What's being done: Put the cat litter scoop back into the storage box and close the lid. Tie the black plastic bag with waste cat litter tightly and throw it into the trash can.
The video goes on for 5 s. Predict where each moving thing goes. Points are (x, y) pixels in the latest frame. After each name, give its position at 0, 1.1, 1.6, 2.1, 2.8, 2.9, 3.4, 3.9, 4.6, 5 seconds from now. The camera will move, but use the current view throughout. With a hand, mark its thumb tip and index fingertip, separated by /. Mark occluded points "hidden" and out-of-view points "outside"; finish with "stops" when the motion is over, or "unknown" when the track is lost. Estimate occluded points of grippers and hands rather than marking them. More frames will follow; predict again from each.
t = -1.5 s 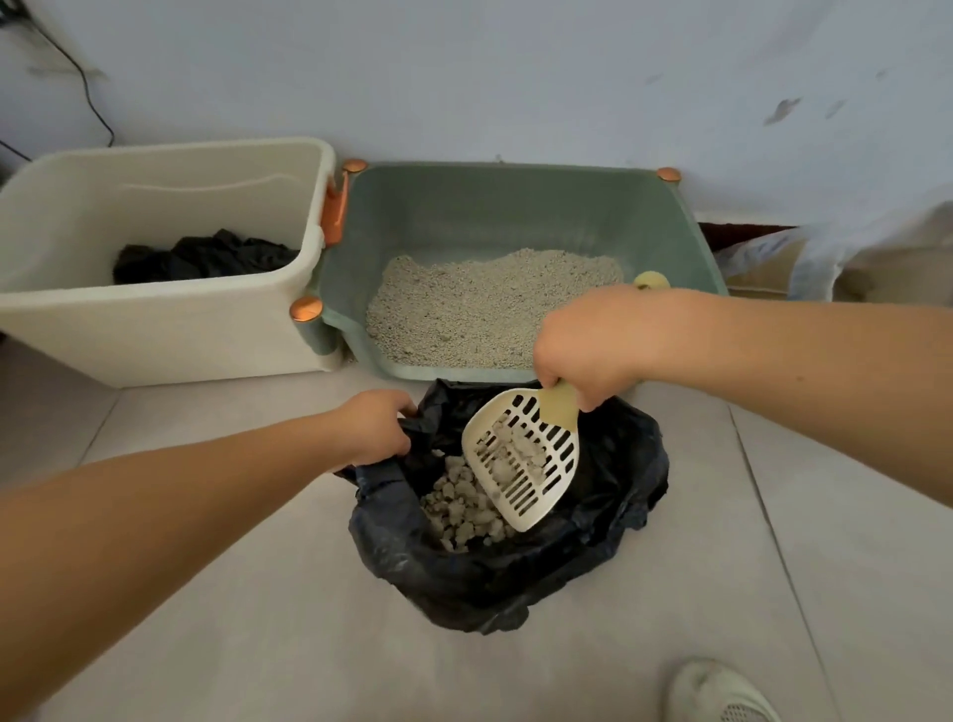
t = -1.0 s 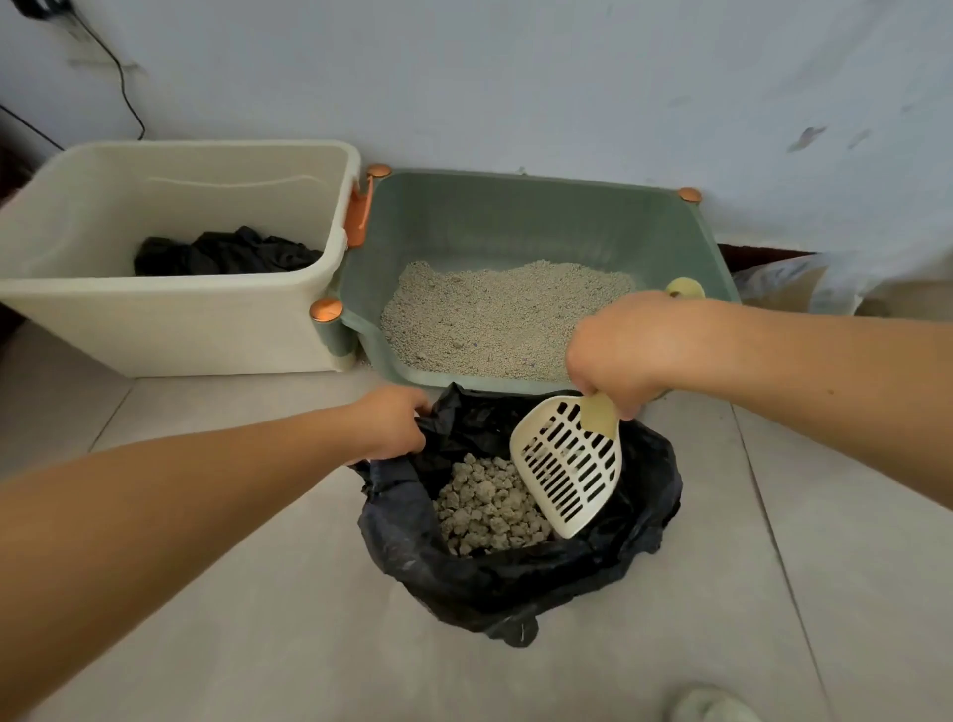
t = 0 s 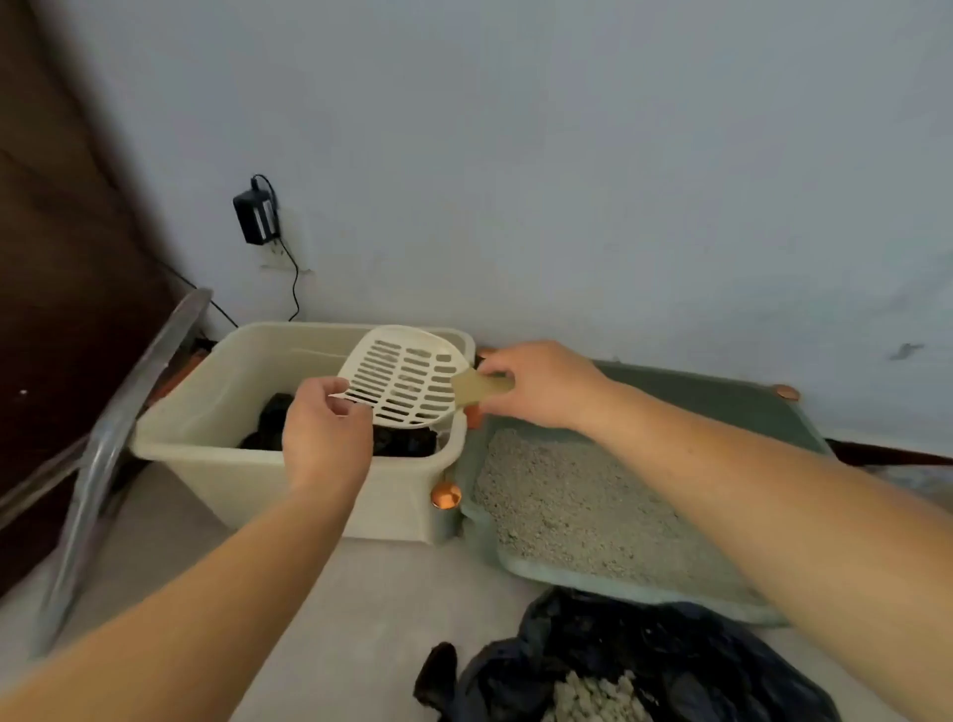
cream slotted litter scoop: (415, 380) (278, 448) (306, 432) stops
black plastic waste bag: (640, 670) (640, 670) (640, 670) (640, 670) (640, 670) (640, 670) outside (614, 681) (615, 611) (630, 620)
translucent lid with orange handle: (116, 439) (112, 449) (243, 398) (315, 375) stops
left hand: (351, 404)/(343, 378) (227, 460)/(230, 454) (236, 499)/(241, 493) (216, 408)/(152, 429) (277, 445)/(246, 431) (336, 466)/(316, 450) outside/(501, 635) (629, 610)/(626, 606) (657, 449)/(600, 396) (689, 580)/(663, 559)
right hand: (473, 401)/(469, 380) (165, 383)/(161, 383) (398, 353)/(368, 351) (426, 369)/(415, 367) (479, 415)/(491, 398) (516, 460)/(520, 442) (732, 684)/(739, 623) (702, 542)/(711, 541) (660, 464)/(661, 466) (670, 470)/(659, 449)

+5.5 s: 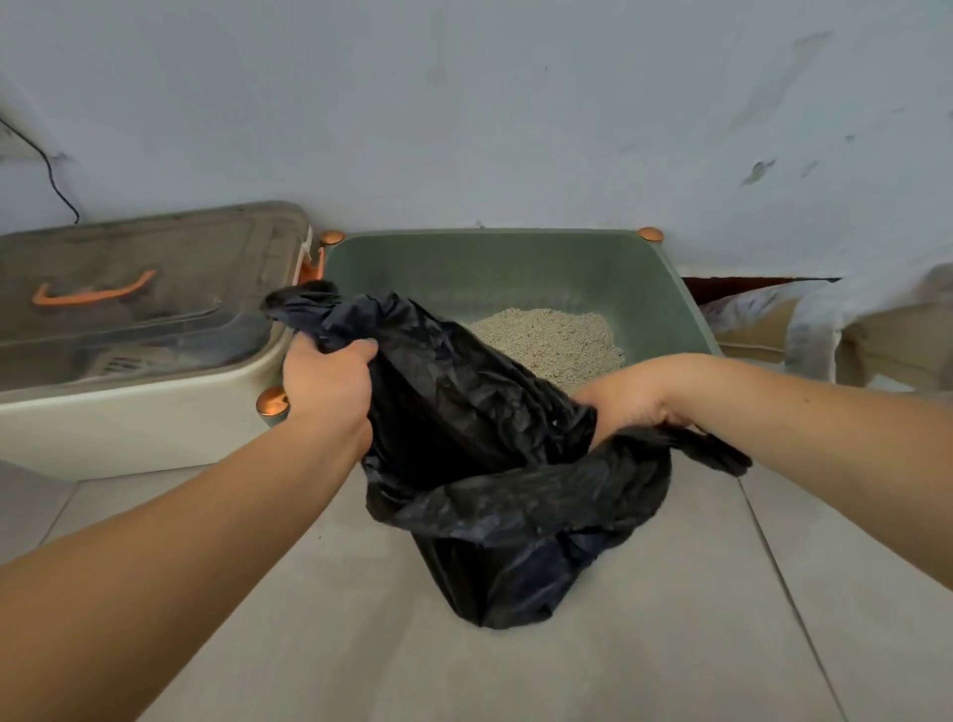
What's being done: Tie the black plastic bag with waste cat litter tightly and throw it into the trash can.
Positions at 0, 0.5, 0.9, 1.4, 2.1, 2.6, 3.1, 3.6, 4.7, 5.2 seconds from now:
black plastic waste bag: (499, 469) (485, 446) (487, 442) (490, 423) (486, 426) (488, 442) (511, 523) (504, 478) (480, 489) (477, 480)
left hand: (372, 335)/(348, 315) (451, 322)/(441, 291) (510, 384)/(471, 285) (335, 329)/(356, 331) (338, 349)/(342, 342) (368, 346)/(375, 361) (402, 346)/(411, 361) (480, 443)/(497, 405) (492, 381)/(509, 403) (435, 342)/(454, 367)
right hand: (584, 471)/(558, 450) (476, 363)/(474, 272) (457, 357)/(453, 348) (601, 285)/(596, 282) (547, 410)/(531, 350) (546, 260)/(551, 269) (489, 493)/(486, 485) (469, 315)/(475, 339) (500, 354)/(497, 348) (442, 417)/(446, 405)

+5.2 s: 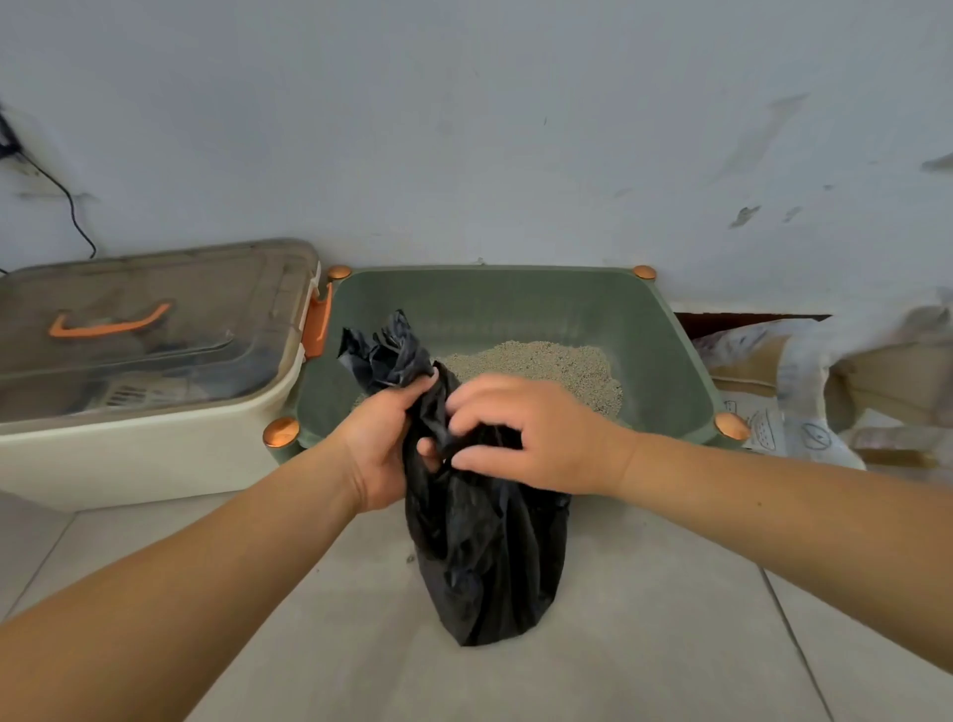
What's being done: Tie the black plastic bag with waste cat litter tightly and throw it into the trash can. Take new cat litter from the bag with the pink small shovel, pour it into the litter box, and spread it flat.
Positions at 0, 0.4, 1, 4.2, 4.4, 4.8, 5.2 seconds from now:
black plastic waste bag: (484, 514) (486, 524) (483, 517) hidden outside hidden hidden
left hand: (441, 376)/(459, 401) (455, 411)/(463, 414) (486, 411)/(490, 377) unknown
right hand: (448, 450)/(452, 438) (439, 440)/(461, 415) (455, 379)/(436, 410) unknown

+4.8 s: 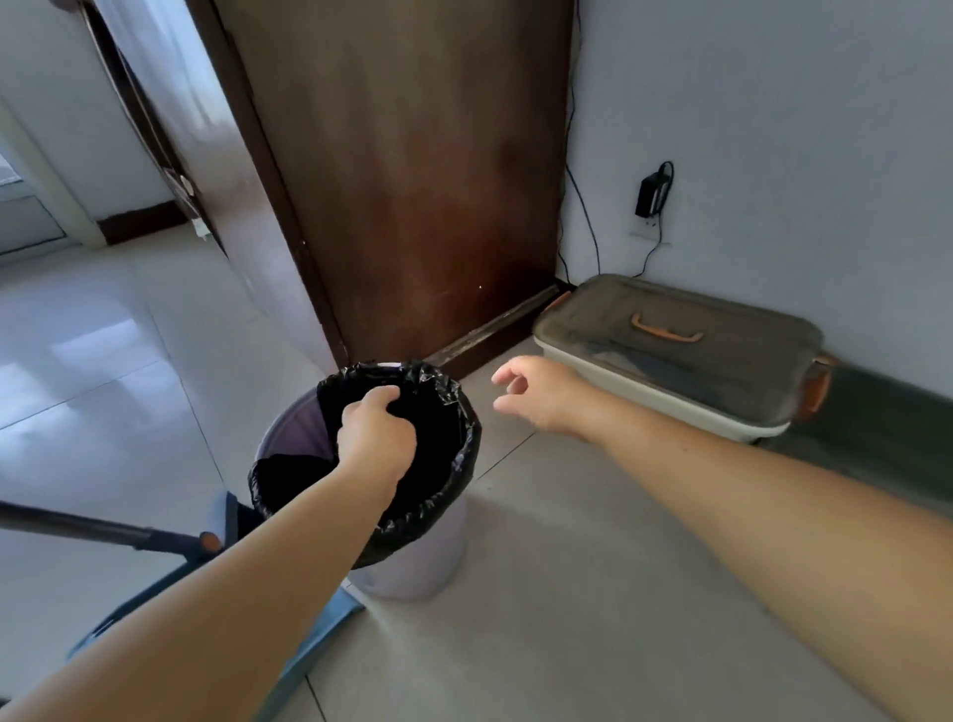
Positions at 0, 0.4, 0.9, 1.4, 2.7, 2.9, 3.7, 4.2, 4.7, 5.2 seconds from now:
left hand: (383, 425)/(392, 379) (825, 428)/(825, 385) outside outside outside outside outside outside outside outside
right hand: (493, 399)/(491, 379) (885, 471)/(857, 434) outside outside outside outside unknown

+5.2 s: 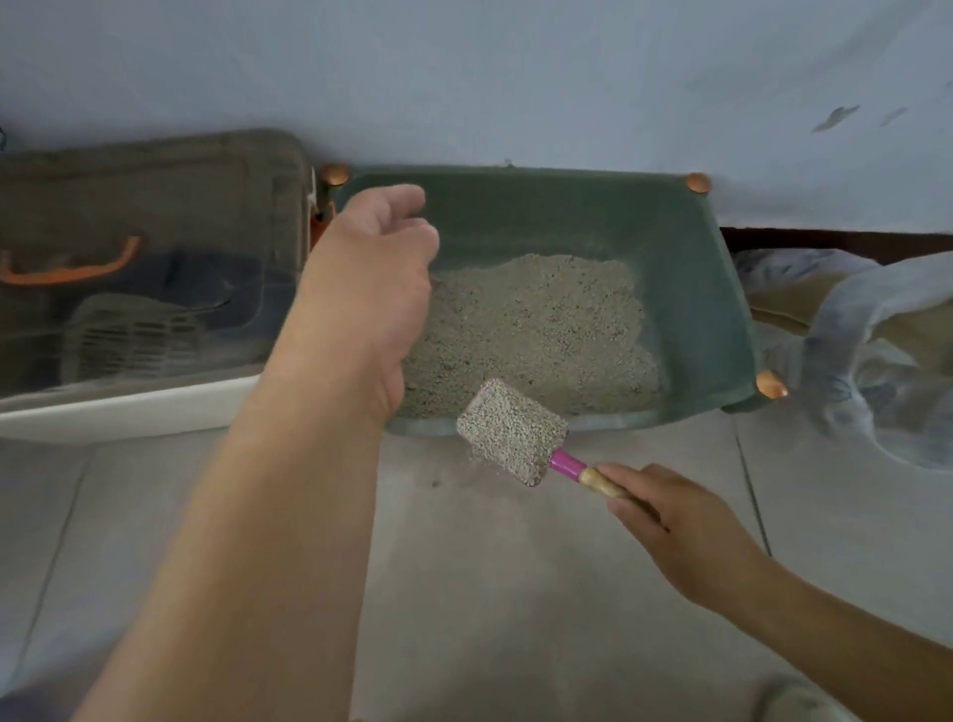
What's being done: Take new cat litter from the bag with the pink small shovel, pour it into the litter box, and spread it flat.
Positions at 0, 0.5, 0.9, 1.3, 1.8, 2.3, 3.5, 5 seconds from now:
small pink shovel with wooden handle: (533, 445) (498, 379) (528, 379) (518, 358) (602, 375) (583, 377) (579, 375) (863, 368)
left hand: (432, 228)/(432, 179) (433, 230)/(436, 188) (439, 228)/(448, 189) (437, 223)/(449, 183) (463, 230)/(474, 194) (473, 233)/(486, 196) (533, 239)/(547, 203) (881, 349)/(867, 306)
right hand: (604, 486)/(581, 454) (540, 426)/(535, 398) (558, 425)/(560, 401) (547, 404)/(544, 389) (617, 427)/(616, 411) (607, 430)/(603, 412) (599, 408)/(585, 414) (879, 384)/(880, 396)

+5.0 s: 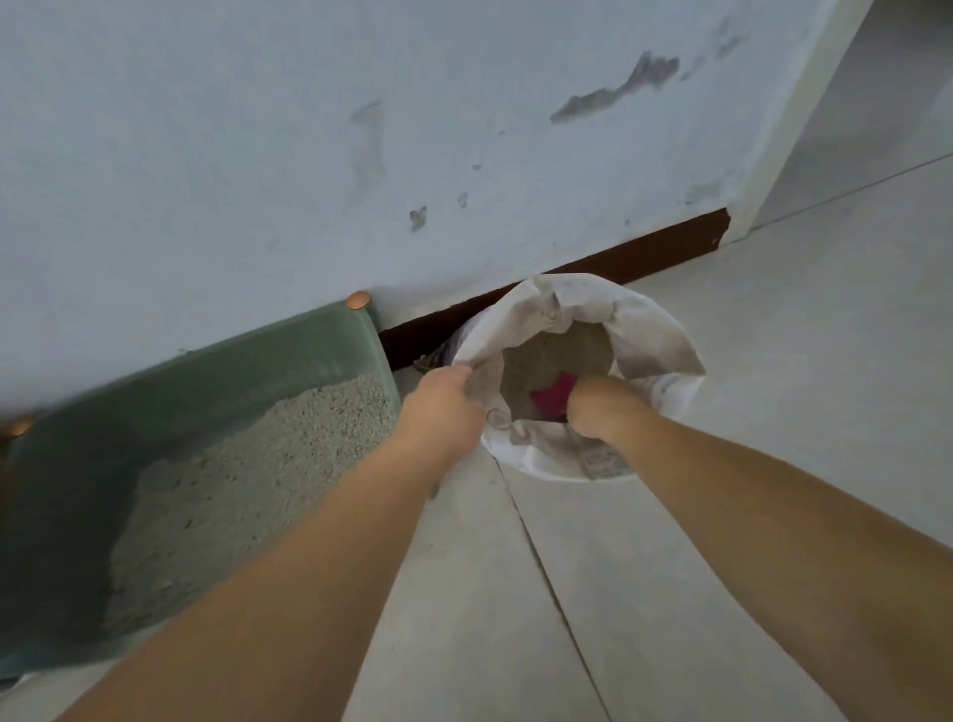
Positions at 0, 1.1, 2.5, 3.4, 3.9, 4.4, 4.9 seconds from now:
small pink shovel with wooden handle: (555, 397) (559, 399) (221, 671) (145, 553) (148, 556) (188, 522) (297, 453)
left hand: (471, 404)/(470, 363) (450, 441)/(467, 385) (32, 608)/(86, 531) outside/(19, 595) (1, 615)/(41, 563) (20, 628)/(71, 563) (80, 595)/(123, 541)
right hand: (574, 406)/(581, 417) (601, 421)/(588, 416) (307, 685)/(286, 667) (203, 550)/(205, 565) (212, 552)/(194, 572) (232, 532)/(219, 536) (320, 487)/(326, 477)

